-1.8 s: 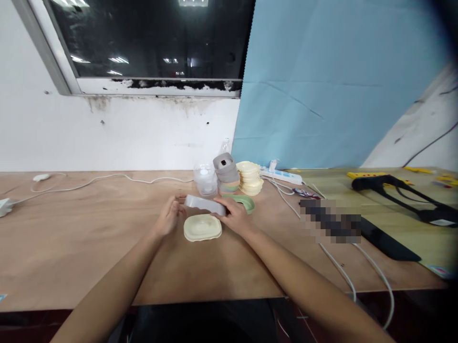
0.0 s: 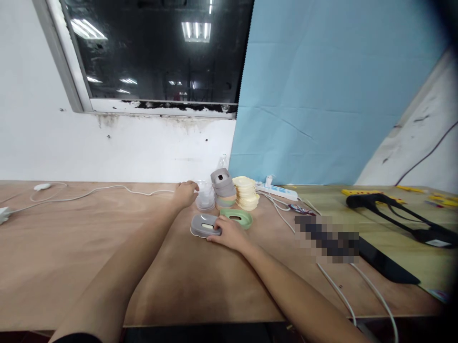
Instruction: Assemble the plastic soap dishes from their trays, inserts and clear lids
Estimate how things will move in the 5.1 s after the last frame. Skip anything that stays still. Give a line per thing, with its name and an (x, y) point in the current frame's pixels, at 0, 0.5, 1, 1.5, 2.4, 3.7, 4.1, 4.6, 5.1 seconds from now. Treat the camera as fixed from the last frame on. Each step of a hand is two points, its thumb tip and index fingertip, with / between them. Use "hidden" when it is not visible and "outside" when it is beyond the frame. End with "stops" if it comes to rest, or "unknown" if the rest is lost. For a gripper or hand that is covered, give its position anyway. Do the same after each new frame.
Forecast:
grey slotted soap dish insert: (205, 226) (202, 223) (200, 228) (200, 228) (204, 228) (191, 233) (181, 219) (163, 209) (147, 204)
clear plastic lid: (201, 187) (195, 191) (199, 213) (202, 218) (204, 222) (190, 227) (180, 213) (163, 206) (147, 201)
left hand: (197, 193)/(198, 191) (186, 194)/(185, 192) (187, 206)/(185, 200) (188, 211)/(191, 214) (194, 219)/(195, 222) (195, 220)/(194, 216) (192, 223)/(194, 217) (173, 215)/(175, 206) (161, 209)/(156, 200)
right hand: (209, 239)/(216, 231) (208, 241)/(210, 231) (210, 227)/(216, 204) (209, 228)/(213, 209) (216, 236)/(223, 230) (212, 239)/(210, 227) (213, 236)/(212, 227) (213, 235)/(212, 227) (221, 218)/(220, 218)

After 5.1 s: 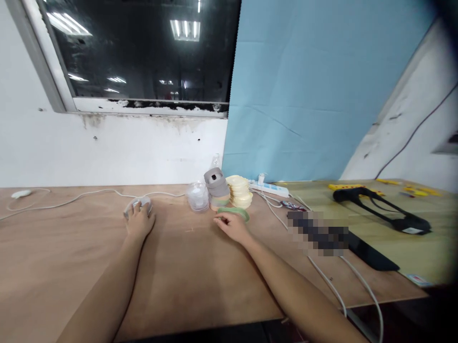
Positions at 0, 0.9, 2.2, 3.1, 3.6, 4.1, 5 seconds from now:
grey slotted soap dish insert: (139, 209) (131, 213) stops
clear plastic lid: (139, 205) (130, 208) stops
cream soap dish tray: hidden (238, 184) (196, 231) (192, 241) stops
green slotted soap dish insert: (235, 213) (235, 213) (235, 213) (233, 215) (199, 216) (194, 221) (193, 232)
left hand: (154, 213)/(148, 204) (182, 230)/(178, 219) (185, 221)/(184, 215) (182, 226)/(180, 220) (188, 221)/(188, 210) (181, 217)/(177, 226) (183, 224)/(176, 236)
right hand: (216, 219)/(214, 219) (239, 193)/(237, 188) (210, 217)/(211, 220) (220, 222)/(224, 225) (218, 220)/(216, 220) unknown

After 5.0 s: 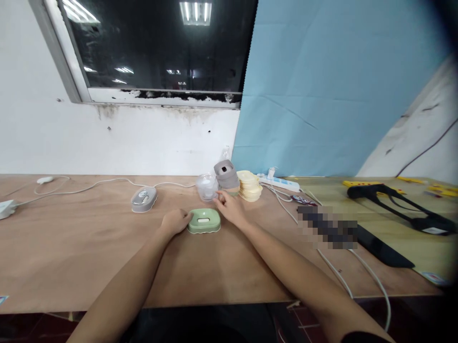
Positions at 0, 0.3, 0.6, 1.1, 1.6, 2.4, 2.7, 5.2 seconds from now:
clear plastic lid: hidden (206, 182) (205, 181) (204, 199) (204, 215) (204, 214) (204, 213) hidden
left hand: (193, 212)/(187, 224) (194, 212)/(186, 224) (194, 211)/(186, 224) (190, 202)/(189, 204) (194, 210)/(186, 223) (197, 219)/(195, 203) (199, 232)/(198, 204) unknown
right hand: (215, 200)/(215, 193) (208, 187)/(208, 181) (208, 186)/(209, 184) (219, 202)/(217, 210) (215, 207)/(219, 223) (214, 208)/(222, 224) (215, 207)/(221, 222) (252, 186)/(251, 182)

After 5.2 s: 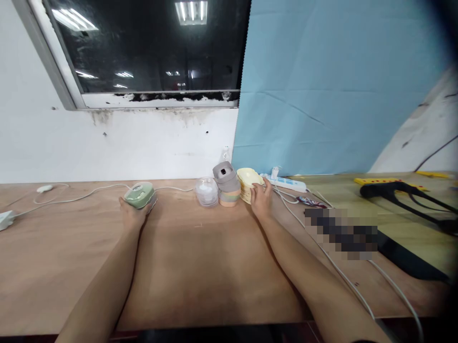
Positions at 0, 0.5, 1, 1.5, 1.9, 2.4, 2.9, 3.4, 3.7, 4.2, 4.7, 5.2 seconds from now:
cream soap dish tray: (250, 177) (265, 180) (234, 200) (202, 223) (197, 242) stops
grey slotted soap dish insert: (223, 171) (223, 171) (223, 171) (223, 171) (223, 171) (224, 169) (229, 162) (197, 212) (201, 217) (204, 217) (201, 225) (199, 235)
right hand: (253, 189)/(253, 185) (273, 190)/(278, 187) (244, 204)/(244, 195) (218, 213)/(216, 216) (226, 189)/(225, 182) (225, 178)/(229, 177) (232, 176)/(235, 174) (219, 225)/(215, 218) (223, 220)/(215, 209) (220, 207)/(223, 222) (213, 216)/(222, 229) (209, 225)/(222, 235)

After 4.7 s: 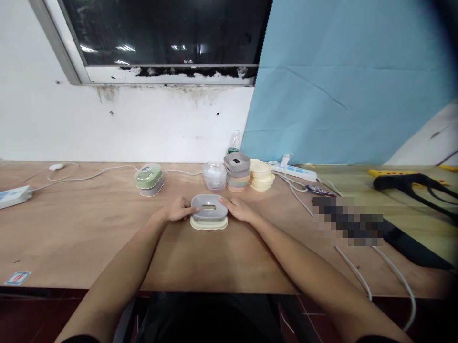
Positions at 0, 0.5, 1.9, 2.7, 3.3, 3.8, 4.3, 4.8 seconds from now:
grey slotted soap dish insert: (209, 207) (207, 215) (200, 206) (200, 206) (201, 207) (203, 207) (203, 205) (199, 197)
clear plastic lid: hidden hidden (208, 189) (200, 198) (201, 201) (203, 202) (204, 200) (199, 193)
left hand: (200, 208)/(186, 218) (200, 220)/(184, 227) (183, 189)/(180, 198) (186, 191)/(183, 202) (187, 195)/(182, 207) (190, 196)/(184, 208) (190, 195)/(186, 200) (197, 202)/(197, 193)
right hand: (221, 198)/(229, 211) (216, 207)/(229, 217) (218, 199)/(223, 196) (213, 197)/(221, 212) (210, 204)/(223, 215) (212, 204)/(222, 209) (214, 203)/(224, 207) (217, 197)/(215, 196)

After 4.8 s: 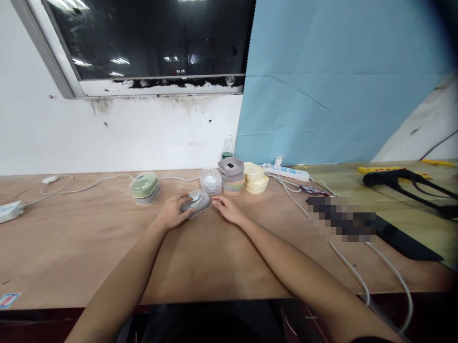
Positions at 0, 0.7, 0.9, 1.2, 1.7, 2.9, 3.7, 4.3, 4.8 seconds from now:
grey slotted soap dish insert: (195, 204) (168, 194) (167, 193) (169, 192) (166, 195) stops
clear plastic lid: (195, 199) (168, 189) (167, 189) (168, 187) (165, 190) stops
cream soap dish tray: hidden (253, 169) (253, 169) (254, 170) (255, 170) (256, 169) (271, 162) (197, 202) (208, 208)
left hand: (193, 209)/(193, 199) (171, 198)/(166, 190) (171, 198)/(165, 189) (178, 198)/(172, 187) (198, 214)/(198, 209) (197, 215)/(196, 209) (197, 214)/(197, 209) (187, 203)/(182, 186) (195, 207)/(196, 197)
right hand: (213, 202)/(212, 202) (215, 205)/(214, 206) (232, 190)/(230, 191) (257, 182)/(259, 175) (251, 182)/(252, 179) (255, 183)/(256, 180) (262, 180)/(265, 178) (217, 208)/(215, 203) (221, 199)/(222, 202)

